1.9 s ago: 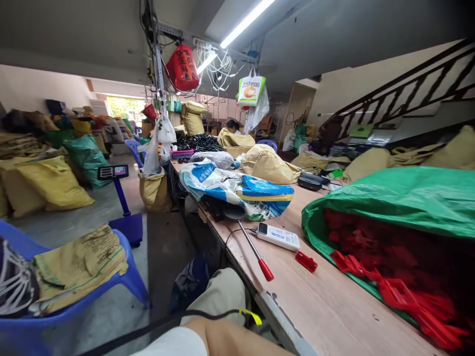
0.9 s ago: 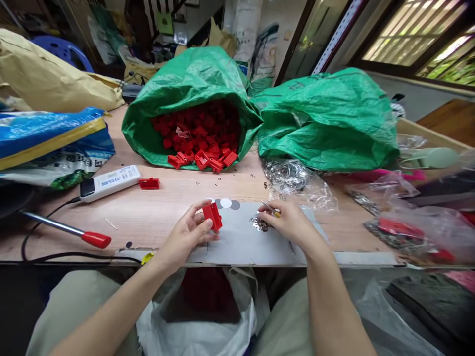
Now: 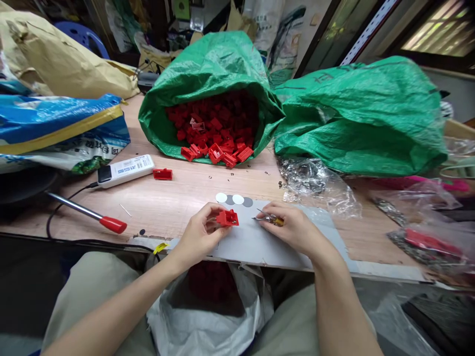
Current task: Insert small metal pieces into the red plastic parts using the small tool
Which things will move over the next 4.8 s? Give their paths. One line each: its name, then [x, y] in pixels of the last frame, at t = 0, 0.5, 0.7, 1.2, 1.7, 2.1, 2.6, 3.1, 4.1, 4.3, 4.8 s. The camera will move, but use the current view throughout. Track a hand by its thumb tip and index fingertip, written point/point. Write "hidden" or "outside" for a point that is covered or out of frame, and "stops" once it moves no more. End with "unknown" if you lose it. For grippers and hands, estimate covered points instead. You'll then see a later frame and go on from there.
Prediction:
small yellow-handled tool: [272, 219] [269, 218] [265, 218] [253, 215] [253, 217] [253, 210] [249, 228] stops
red plastic housing: [227, 219] [227, 219] [227, 219] [230, 227] [231, 229] [228, 221] stops
left hand: [232, 225]/[228, 214] [232, 226]/[228, 215] [233, 226]/[229, 215] [232, 231]/[234, 222] [234, 234]/[236, 224] [233, 229]/[231, 218] stops
right hand: [261, 218]/[257, 219] [260, 220]/[258, 223] [258, 221]/[257, 222] [239, 220]/[238, 213] [239, 223]/[238, 215] [245, 210]/[243, 214] [244, 231]/[236, 228] [242, 229]/[235, 228] [243, 229]/[233, 226] [243, 229]/[233, 225] [242, 228]/[235, 231]

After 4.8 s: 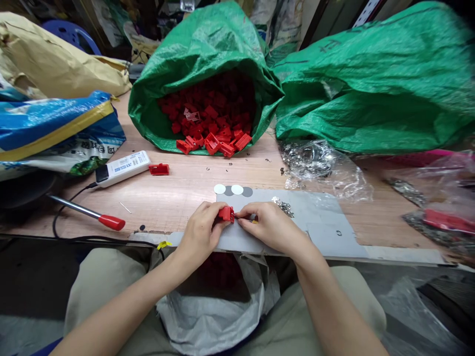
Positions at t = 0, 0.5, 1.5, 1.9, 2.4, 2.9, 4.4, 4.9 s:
small yellow-handled tool: [249, 218] [247, 215] [241, 216] [249, 214] [236, 220] hidden hidden hidden
red plastic housing: [226, 214] [226, 214] [227, 215] [225, 215] [206, 203] [209, 210] hidden hidden
left hand: [225, 219]/[229, 211] [225, 219]/[230, 211] [224, 219]/[231, 211] [226, 219]/[226, 207] [203, 197]/[210, 205] [208, 203]/[212, 211] unknown
right hand: [242, 219]/[235, 222] [242, 218]/[234, 220] [240, 218]/[233, 222] [241, 215]/[236, 216] [229, 218]/[215, 200] [231, 217]/[208, 204] unknown

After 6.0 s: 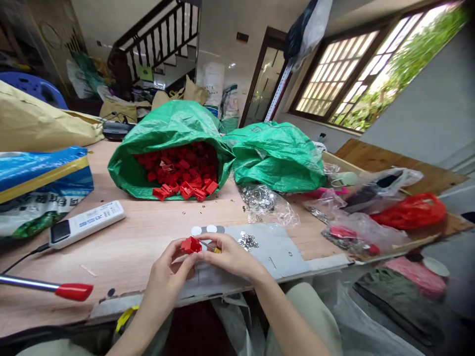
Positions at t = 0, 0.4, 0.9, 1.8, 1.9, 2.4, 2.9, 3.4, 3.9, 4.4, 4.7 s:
small yellow-handled tool: [215, 249] [246, 202] [246, 205] [233, 237] [229, 245] [223, 248] [220, 244] [214, 247] [219, 248] [216, 251] [257, 237]
red plastic housing: [191, 245] [198, 257] [208, 266] [186, 243] [187, 243] [192, 247] [200, 257] [199, 258] [201, 262] [204, 266] [209, 266]
left hand: [197, 251]/[194, 242] [202, 262]/[201, 250] [208, 279]/[212, 258] [190, 244]/[182, 239] [191, 245]/[182, 240] [198, 254]/[190, 247] [204, 265]/[197, 258] [202, 266]/[198, 260] [204, 269]/[202, 261] [204, 273]/[201, 263] [209, 272]/[210, 258]
right hand: [196, 254]/[191, 242] [244, 205]/[244, 205] [243, 209]/[244, 212] [221, 240]/[220, 239] [218, 249]/[217, 248] [211, 252]/[213, 255] [206, 242]/[212, 250] [202, 247]/[209, 251] [205, 253]/[215, 259] [211, 255]/[211, 264] [247, 239]/[249, 243]

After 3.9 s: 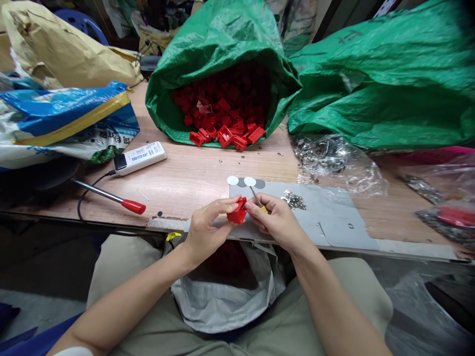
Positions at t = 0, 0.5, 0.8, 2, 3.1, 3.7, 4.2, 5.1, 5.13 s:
small yellow-handled tool: [260, 203] [257, 205] [310, 200] [290, 202] [261, 204] [258, 204] [265, 215] stops
red plastic housing: [237, 212] [240, 215] [245, 217] [243, 216] [240, 212] [240, 212] [242, 213] stops
left hand: [240, 218]/[239, 211] [239, 222]/[237, 212] [245, 223]/[247, 210] [241, 222]/[247, 210] [242, 219]/[237, 215] [242, 218]/[239, 211] [241, 218]/[247, 211] stops
right hand: [243, 204]/[253, 212] [250, 207]/[248, 215] [296, 201]/[296, 205] [285, 202]/[282, 206] [247, 203]/[247, 209] [255, 204]/[251, 205] [261, 218]/[254, 217] stops

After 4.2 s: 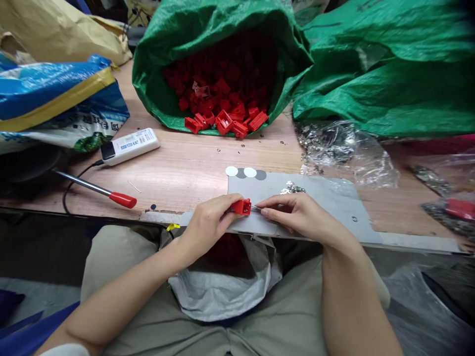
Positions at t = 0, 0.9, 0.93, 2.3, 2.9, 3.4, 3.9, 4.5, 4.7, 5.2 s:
small yellow-handled tool: [266, 208] [266, 209] [265, 209] [269, 202] hidden hidden [233, 192] [240, 116] [239, 119] [233, 117]
red plastic housing: [241, 207] [243, 208] [242, 208] [240, 202] [228, 193] [218, 194] [212, 193] hidden hidden hidden
left hand: [240, 211]/[246, 204] [242, 211]/[248, 203] [242, 211]/[248, 203] [242, 208]/[237, 197] [222, 191]/[228, 195] [217, 180]/[219, 198] [210, 181]/[213, 193] [252, 250]/[239, 227] [253, 241]/[248, 222] [230, 198]/[224, 175]
right hand: [261, 211]/[253, 209] [259, 211]/[254, 213] [259, 210]/[254, 213] [264, 202]/[252, 200] [250, 205]/[232, 189] [244, 200]/[223, 188] [218, 190]/[213, 183] [228, 119]/[231, 123] [231, 126]/[233, 133] [227, 123]/[228, 129]

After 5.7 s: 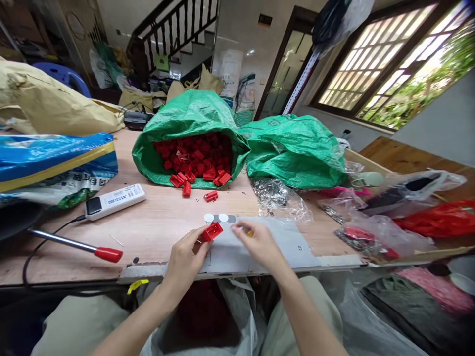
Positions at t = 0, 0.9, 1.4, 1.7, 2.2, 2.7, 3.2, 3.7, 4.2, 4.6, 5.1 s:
small yellow-handled tool: [246, 230] [259, 198] [256, 202] [253, 203] [235, 223] [228, 230] [222, 226] [230, 229] [222, 229] [250, 225] [255, 234]
red plastic housing: [212, 232] [213, 237] [212, 237] [214, 235] [212, 236] [211, 239] [209, 235] [212, 238] [211, 239] [209, 235] [216, 246]
left hand: [210, 240]/[212, 229] [211, 244]/[216, 237] [211, 245]/[213, 233] [218, 242]/[213, 220] [215, 241]/[214, 228] [212, 241]/[214, 230] [210, 238]/[211, 227] [211, 240]/[213, 229] [211, 246]/[211, 233] [214, 241]/[209, 231] [220, 253]/[222, 241]
right hand: [232, 225]/[230, 229] [256, 201]/[256, 204] [249, 205]/[248, 206] [246, 206]/[248, 209] [220, 225]/[221, 223] [215, 230]/[215, 226] [216, 227]/[216, 233] [219, 229]/[225, 244] [215, 234]/[214, 239] [238, 229]/[237, 227] [252, 234]/[249, 237]

